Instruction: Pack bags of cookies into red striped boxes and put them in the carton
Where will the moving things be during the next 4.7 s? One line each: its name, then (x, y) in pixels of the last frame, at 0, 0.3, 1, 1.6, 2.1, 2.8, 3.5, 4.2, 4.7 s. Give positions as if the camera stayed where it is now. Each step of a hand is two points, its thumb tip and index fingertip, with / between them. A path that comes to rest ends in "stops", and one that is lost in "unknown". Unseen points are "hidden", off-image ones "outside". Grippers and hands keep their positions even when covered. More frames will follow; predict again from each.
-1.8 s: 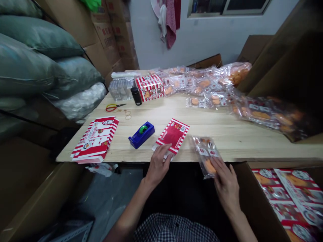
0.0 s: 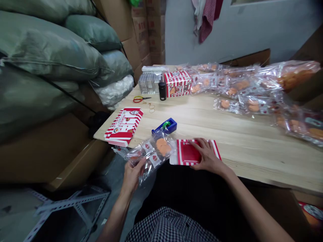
clear bag of cookies: (150, 152) (155, 154) (165, 158) (166, 155) (171, 153) (177, 150) (180, 147) (205, 179) (199, 194)
red striped box: (196, 152) (196, 153) (199, 156) (202, 156) (203, 158) (203, 156) (200, 158) (204, 201) (198, 208)
right hand: (193, 164)/(189, 142) (193, 166)/(190, 141) (195, 169)/(189, 143) (194, 170)/(189, 143) (195, 169)/(189, 142) (195, 167)/(190, 140) (191, 167)/(189, 140) (231, 194)/(226, 175) (213, 193)/(206, 187)

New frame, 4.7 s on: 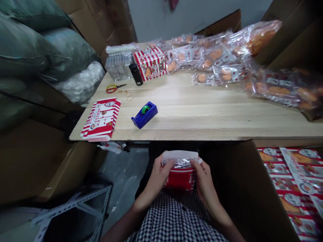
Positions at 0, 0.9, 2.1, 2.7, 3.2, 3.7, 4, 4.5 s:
left hand: (173, 161)/(173, 158) (169, 161)/(169, 158) (166, 159)/(166, 157) (169, 163)/(176, 159) (171, 161)/(177, 156) (173, 154)/(180, 152) (173, 156)/(179, 153) (170, 164)/(177, 157)
right hand: (191, 160)/(187, 156) (185, 162)/(182, 157) (192, 161)/(188, 153) (194, 161)/(188, 160) (191, 164)/(185, 159) (187, 155)/(182, 150) (186, 157)/(183, 156) (189, 163)/(184, 160)

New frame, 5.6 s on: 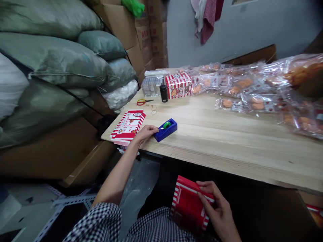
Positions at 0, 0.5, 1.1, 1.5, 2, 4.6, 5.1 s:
red striped box: (191, 204) (191, 201) (203, 185) (207, 179) (218, 186) hidden hidden
red striped box: (128, 125) (128, 125) (128, 125) (128, 125) hidden (123, 112) (198, 179)
left hand: (161, 130)/(159, 133) (155, 135)/(154, 137) (193, 181)/(193, 172) (207, 178)/(192, 158) (209, 185)/(209, 176) (114, 127)/(116, 124) (177, 171)/(172, 153)
right hand: (201, 194)/(201, 193) (201, 192)/(201, 192) (214, 193)/(208, 187) (214, 192)/(210, 177) (236, 201)/(234, 187) unknown

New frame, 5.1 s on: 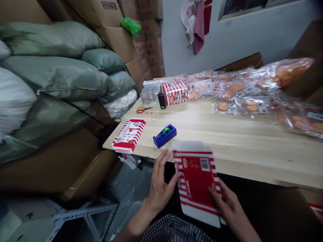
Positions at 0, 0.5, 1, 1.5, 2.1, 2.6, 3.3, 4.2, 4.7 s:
red striped box: (197, 182) (191, 197) (187, 187) (199, 173) (201, 193) (202, 192) (199, 198) (204, 202) (202, 206)
left hand: (177, 175)/(171, 158) (186, 192)/(187, 188) (194, 177)/(195, 176) (201, 192)/(189, 167) (196, 187)/(194, 176) (192, 181)/(188, 162) (186, 169)/(187, 164) (193, 169)/(192, 158) (193, 177)/(198, 176)
right hand: (208, 184)/(204, 170) (204, 196)/(197, 186) (180, 198)/(199, 173) (194, 188)/(220, 168) (211, 200)/(211, 174) (207, 191)/(211, 179) (214, 188)/(221, 170) (221, 176)/(223, 166) (217, 183)/(215, 181)

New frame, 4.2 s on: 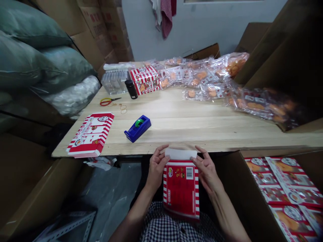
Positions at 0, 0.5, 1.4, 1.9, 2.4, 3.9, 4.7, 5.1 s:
left hand: (170, 157)/(168, 146) (170, 164)/(175, 162) (173, 160)/(179, 158) (178, 190)/(177, 171) (164, 166)/(162, 144) (169, 157)/(174, 153) (176, 171)/(182, 163) (177, 166)/(186, 161)
right hand: (194, 158)/(195, 148) (191, 164)/(190, 163) (190, 169)/(185, 158) (195, 196)/(189, 182) (182, 188)/(180, 181) (191, 160)/(186, 154) (190, 171)/(185, 163) (185, 170)/(180, 158)

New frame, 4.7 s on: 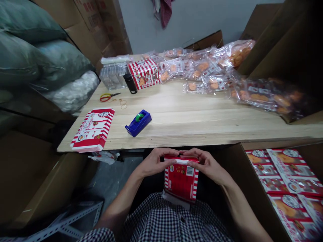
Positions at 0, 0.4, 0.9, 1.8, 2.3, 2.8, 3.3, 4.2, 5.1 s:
red striped box: (181, 180) (180, 180) (180, 177) (184, 165) (178, 171) (179, 176) (179, 180) stops
left hand: (177, 163)/(182, 155) (178, 158)/(186, 154) (175, 158)/(172, 141) (173, 178)/(175, 165) (162, 169)/(164, 156) (171, 148)/(173, 142) (170, 156)/(178, 152) (173, 153)/(178, 151) (174, 154)/(177, 155)
right hand: (190, 163)/(185, 156) (185, 162)/(180, 151) (189, 157)/(183, 147) (189, 165)/(187, 157) (180, 171)/(183, 162) (198, 150)/(191, 142) (192, 157)/(187, 152) (193, 157)/(185, 152) (190, 155)/(183, 155)

